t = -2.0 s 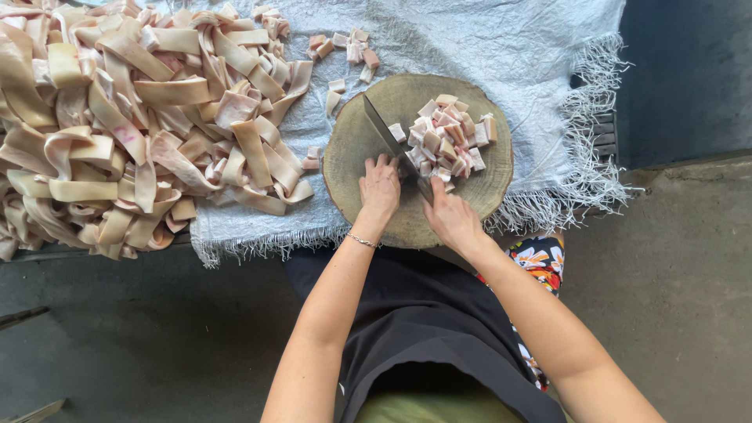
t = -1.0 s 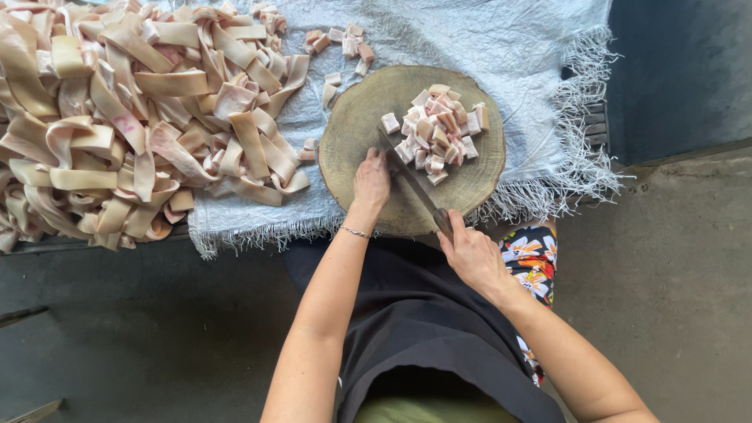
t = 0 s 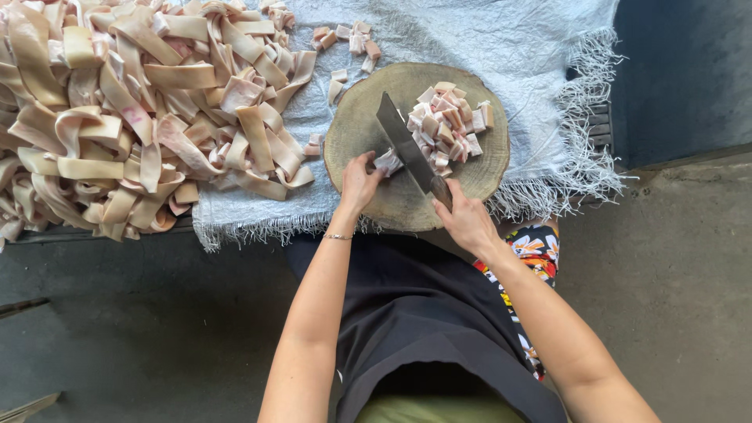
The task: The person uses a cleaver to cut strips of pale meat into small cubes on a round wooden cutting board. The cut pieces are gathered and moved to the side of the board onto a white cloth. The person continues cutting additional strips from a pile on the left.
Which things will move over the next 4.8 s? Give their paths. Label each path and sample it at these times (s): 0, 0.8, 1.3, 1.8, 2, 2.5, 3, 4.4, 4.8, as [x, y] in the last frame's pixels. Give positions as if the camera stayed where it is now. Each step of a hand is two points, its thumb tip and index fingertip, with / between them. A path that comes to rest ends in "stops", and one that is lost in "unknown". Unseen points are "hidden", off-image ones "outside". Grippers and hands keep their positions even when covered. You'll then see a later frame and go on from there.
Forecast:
metal cleaver: [410, 149] [384, 146] [394, 118] [510, 133] [505, 134] [469, 49] [478, 118] [460, 113] [440, 127]
heap of pale meat cubes: [447, 126] [447, 126] [447, 126] [451, 126] [456, 122] [431, 50] [408, 36] stops
handful of pale meat strips: [266, 145] [266, 145] [266, 145] [266, 145] [266, 145] [266, 145] [266, 145] [277, 128] [304, 135]
left hand: [384, 170]/[372, 152] [380, 159]/[387, 153] [377, 165]/[375, 160] [444, 191]/[407, 134] [453, 177]/[423, 123] [431, 84]/[402, 39] [398, 133]/[374, 86] [290, 123]/[246, 93] [322, 143]/[313, 128]
right hand: [435, 201]/[445, 180] [417, 202]/[425, 177] [416, 167]/[426, 147] [505, 194]/[525, 176] [494, 193]/[514, 177] [462, 107]/[476, 93] [502, 180]/[512, 158] [480, 172]/[492, 148] [459, 185]/[470, 159]

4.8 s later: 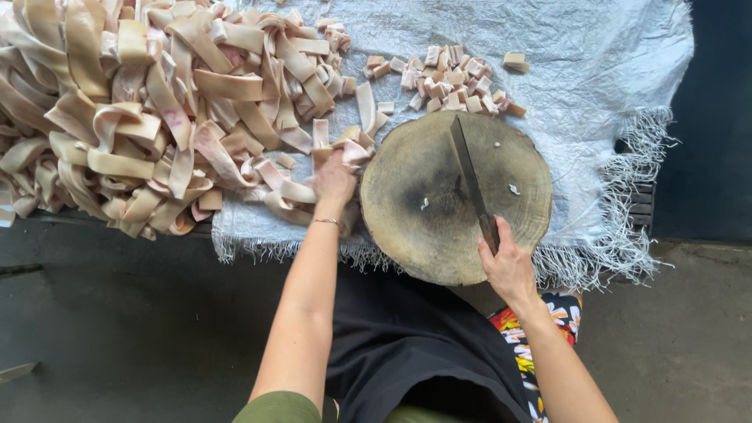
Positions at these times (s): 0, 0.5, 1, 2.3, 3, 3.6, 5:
metal cleaver: [472, 179] [485, 182] [483, 181] [484, 179] [486, 190] [481, 212] [462, 210]
handful of pale meat strips: [334, 159] [325, 176] [331, 163] stops
wide pale meat piece: hidden hidden hidden [328, 161] [454, 209] [457, 207] [446, 211]
left hand: [347, 166]/[341, 149] [296, 185]/[257, 173] [336, 148]/[330, 124] [336, 176]/[319, 155] [432, 185]/[446, 163] [447, 202]/[435, 186] [433, 215]/[428, 190]
right hand: [481, 239]/[496, 215] [490, 243]/[507, 219] [489, 242]/[505, 219] [486, 237]/[505, 215] [493, 249]/[507, 227] [487, 269]/[499, 250] [479, 265]/[490, 242]

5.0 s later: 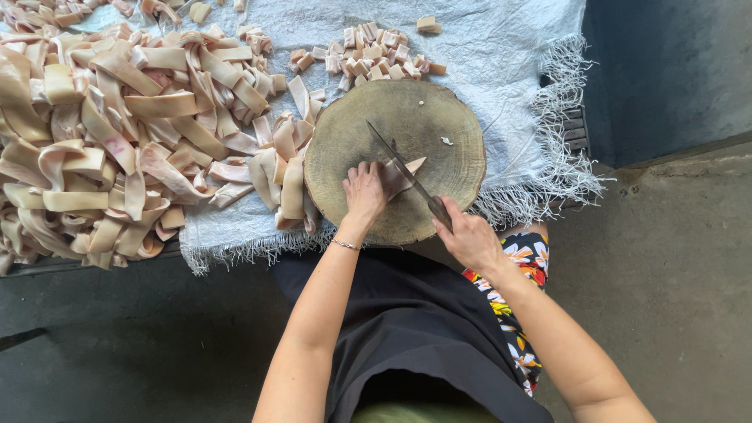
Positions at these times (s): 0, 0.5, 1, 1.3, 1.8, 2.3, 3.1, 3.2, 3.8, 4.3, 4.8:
metal cleaver: [407, 173] [399, 164] [444, 148] [450, 153] [450, 146] [444, 149] [440, 162] [441, 161] [403, 174] [406, 188] [374, 138]
wide pale meat piece: [394, 179] [396, 180] [358, 192] [358, 192] [358, 192] [383, 187] [402, 181] [404, 186] [385, 169] [390, 171] [383, 174]
left hand: [391, 188]/[380, 165] [384, 188]/[385, 169] [387, 166]/[407, 140] [402, 159]/[404, 153] [357, 168]/[348, 147] [386, 185]/[369, 181] [402, 181]/[392, 166] [400, 179]/[393, 166] [390, 185]/[372, 155] [382, 171]/[383, 164] [386, 181]/[378, 165]
right hand: [435, 222]/[441, 197] [429, 217]/[437, 189] [454, 209]/[467, 187] [461, 209]/[475, 189] [464, 204]/[478, 186] [457, 205]/[469, 184] [456, 216]/[469, 195] [457, 215]/[470, 193] [429, 229]/[438, 203] [431, 242]/[443, 213] [404, 192]/[414, 168]

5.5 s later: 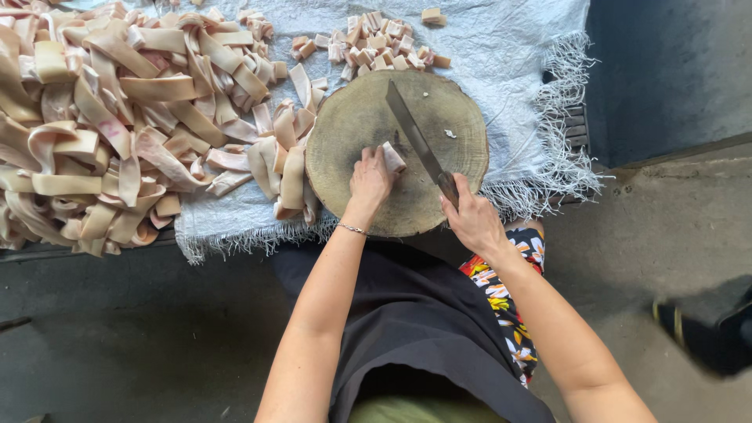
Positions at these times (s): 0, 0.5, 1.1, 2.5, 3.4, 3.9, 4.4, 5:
metal cleaver: [418, 139] [401, 166] [373, 110] [376, 124] [384, 158] [364, 107] [394, 182] [366, 147]
wide pale meat piece: [391, 160] [388, 163] [389, 168] [385, 168] [381, 168] [377, 171] [371, 162] [370, 163]
left hand: [393, 173]/[380, 147] [385, 159]/[385, 161] [392, 177]/[383, 164] [381, 175]/[378, 166] [380, 169]/[379, 170] [382, 187]/[367, 147] [372, 174]/[372, 169] [373, 181]/[374, 173]
right hand: [442, 197]/[453, 175] [426, 223]/[438, 197] [393, 155]/[404, 136] [401, 176]/[414, 154] [413, 215]/[423, 189] [392, 156]/[402, 133] [424, 232]/[434, 207] [403, 197]/[409, 177]

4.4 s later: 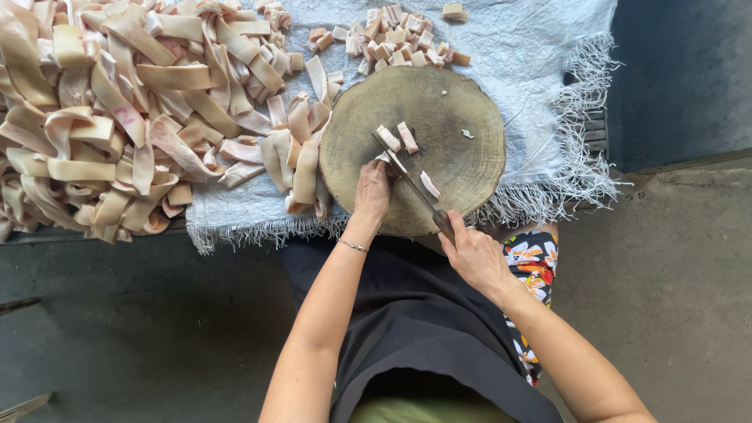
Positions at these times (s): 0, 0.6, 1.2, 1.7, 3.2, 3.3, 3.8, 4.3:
metal cleaver: [412, 184] [385, 147] [449, 126] [472, 132] [462, 135] [461, 136] [464, 141] [462, 144]
wide pale meat piece: [389, 162] [388, 163] [384, 148] [409, 135] hidden hidden hidden hidden
long pale meat strip: [305, 173] [305, 173] [305, 173] [305, 173] [305, 173] [309, 168] [287, 157] [414, 162]
left hand: [389, 175]/[389, 170] [390, 182]/[391, 173] [383, 156]/[376, 134] [418, 155]/[417, 143] [304, 170]/[287, 149] [317, 188]/[296, 162] [297, 154]/[293, 151] [394, 174]/[385, 159]
right hand: [442, 236]/[452, 211] [421, 200]/[427, 179] [462, 169]/[467, 167] [483, 188]/[498, 172] [475, 192]/[489, 173] [474, 193]/[489, 173] [476, 198]/[490, 179] [476, 198]/[488, 182]

